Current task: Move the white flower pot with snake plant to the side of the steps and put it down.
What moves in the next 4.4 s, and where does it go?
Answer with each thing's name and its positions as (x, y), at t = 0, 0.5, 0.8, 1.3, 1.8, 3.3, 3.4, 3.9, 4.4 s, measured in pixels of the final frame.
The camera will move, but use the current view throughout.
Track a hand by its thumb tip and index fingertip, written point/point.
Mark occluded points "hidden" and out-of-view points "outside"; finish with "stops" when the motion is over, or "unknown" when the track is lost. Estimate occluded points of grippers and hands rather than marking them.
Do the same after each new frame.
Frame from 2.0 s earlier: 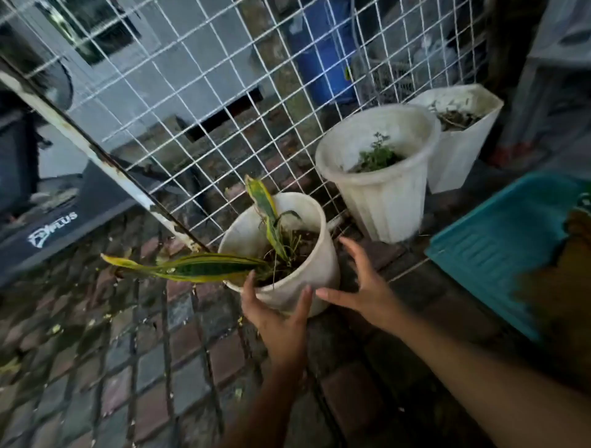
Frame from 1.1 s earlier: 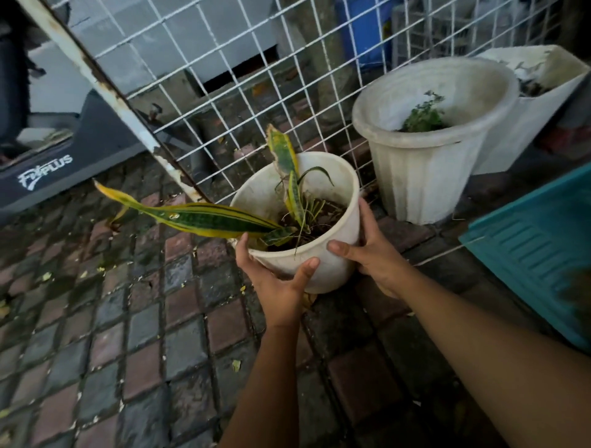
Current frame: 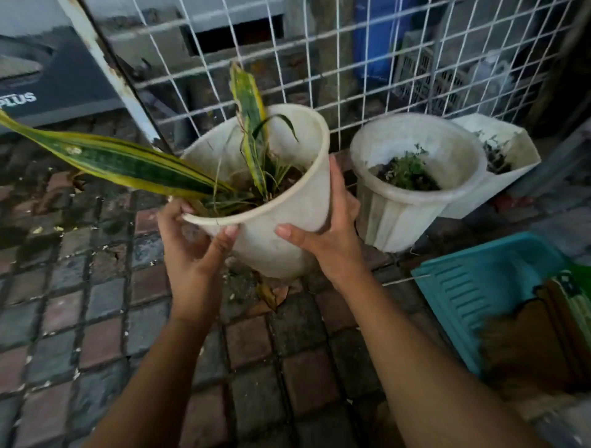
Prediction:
white pot with snake plant: (261, 192) hidden hidden hidden hidden hidden hidden outside outside

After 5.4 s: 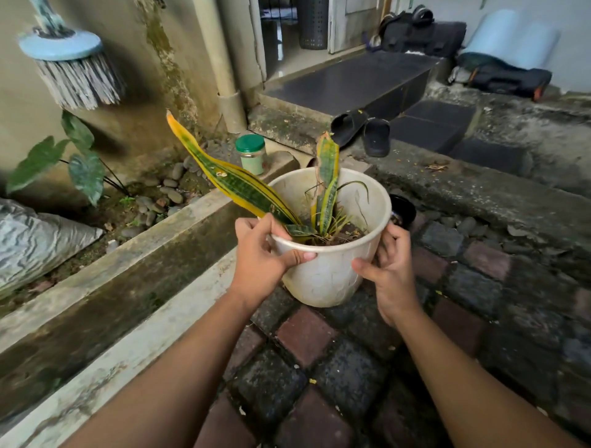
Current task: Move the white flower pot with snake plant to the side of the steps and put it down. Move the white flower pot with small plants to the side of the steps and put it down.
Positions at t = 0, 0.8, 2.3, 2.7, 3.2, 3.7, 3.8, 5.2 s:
white pot with snake plant: (325, 234) (324, 242) (345, 223) (344, 223) (348, 193) hidden hidden hidden
left hand: (315, 252)/(286, 242) (304, 277)/(279, 265) (331, 241)/(328, 244) (330, 241)/(326, 242) (341, 246)/(326, 219) unknown
right hand: (349, 266)/(374, 226) (361, 253)/(367, 220) (386, 221)/(382, 192) (388, 222)/(386, 196) (438, 214)/(433, 201) unknown

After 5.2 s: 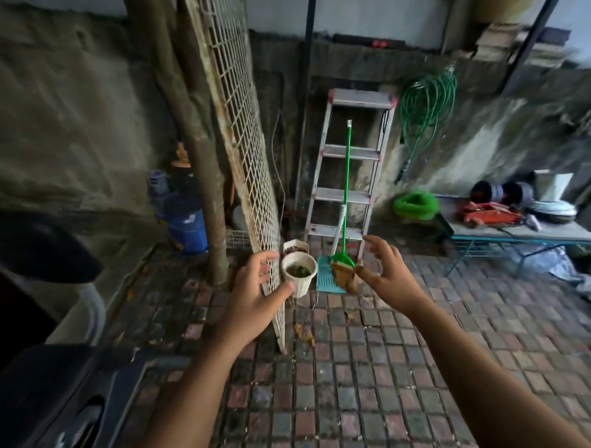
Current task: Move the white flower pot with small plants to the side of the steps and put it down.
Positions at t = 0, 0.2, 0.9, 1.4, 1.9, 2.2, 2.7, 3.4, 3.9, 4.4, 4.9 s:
ribbed white pot with small green plants: (298, 272) (298, 272) (298, 272) (298, 272) (299, 273) (300, 273) (299, 274) (302, 271) (308, 239) (355, 162) (406, 113)
left hand: (294, 285)/(283, 257) (316, 247)/(306, 225) (335, 241)/(315, 242) (315, 278)/(298, 270) (310, 280)/(293, 274) (312, 279)/(295, 272) (305, 278)/(290, 273) (312, 272)/(292, 266) unknown
right hand: (356, 271)/(361, 241) (357, 248)/(366, 227) (345, 248)/(345, 238) (316, 281)/(318, 269) (312, 282)/(309, 270) (310, 280)/(306, 269) (309, 279)/(306, 268) (310, 274)/(310, 263) (321, 241)/(320, 228) (371, 163)/(363, 149) (429, 113)/(407, 86)

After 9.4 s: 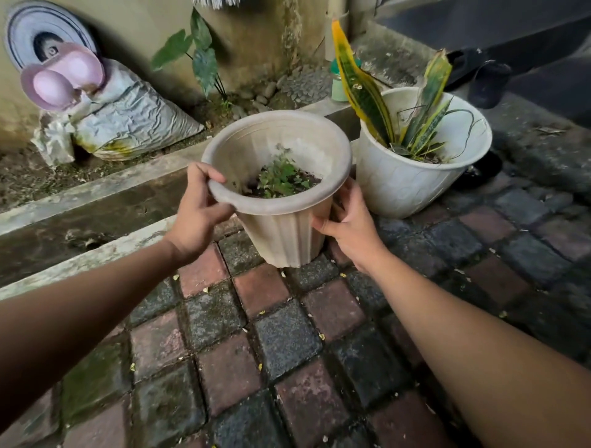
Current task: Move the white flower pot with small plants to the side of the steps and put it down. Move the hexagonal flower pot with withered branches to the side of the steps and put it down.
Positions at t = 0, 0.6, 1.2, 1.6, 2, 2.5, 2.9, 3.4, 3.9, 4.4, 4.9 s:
ribbed white pot with small green plants: (280, 187) (280, 182) (292, 177) (291, 173) (293, 174) (286, 142) hidden hidden hidden hidden hidden
left hand: (233, 212)/(222, 181) (220, 183)/(208, 141) (250, 178)/(223, 139) (246, 175)/(233, 155) (252, 173)/(240, 156) (252, 162)/(219, 151) unknown
right hand: (308, 223)/(332, 177) (307, 180)/(343, 146) (325, 164)/(341, 130) (332, 164)/(358, 130) (339, 158)/(362, 126) (323, 156)/(349, 130) unknown

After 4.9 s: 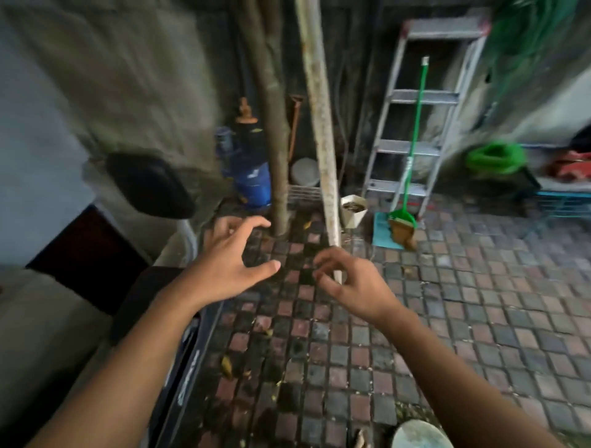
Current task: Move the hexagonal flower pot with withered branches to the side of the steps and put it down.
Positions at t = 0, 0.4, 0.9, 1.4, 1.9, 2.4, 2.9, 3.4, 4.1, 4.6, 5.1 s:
hexagonal pot with withered branches: (352, 212) (352, 212) (352, 212) (352, 212) (352, 212) (354, 211) (354, 211) (357, 214) (356, 214) (357, 207) (390, 132)
left hand: (279, 264)/(271, 224) (404, 172)/(397, 155) (410, 146)/(406, 132) (393, 175)/(378, 176) (364, 216)/(348, 209) (362, 215)/(347, 208) (362, 216)/(349, 207) (365, 220)/(351, 211) (364, 221)/(349, 209) (366, 211)/(349, 202) (406, 137)/(381, 123)
right hand: (317, 279)/(315, 267) (438, 181)/(436, 177) (447, 155)/(449, 144) (404, 172)/(404, 165) (369, 214)/(372, 206) (363, 216)/(362, 204) (363, 219)/(364, 205) (365, 222)/(367, 208) (362, 223)/(365, 208) (366, 211)/(365, 198) (406, 130)/(402, 120)

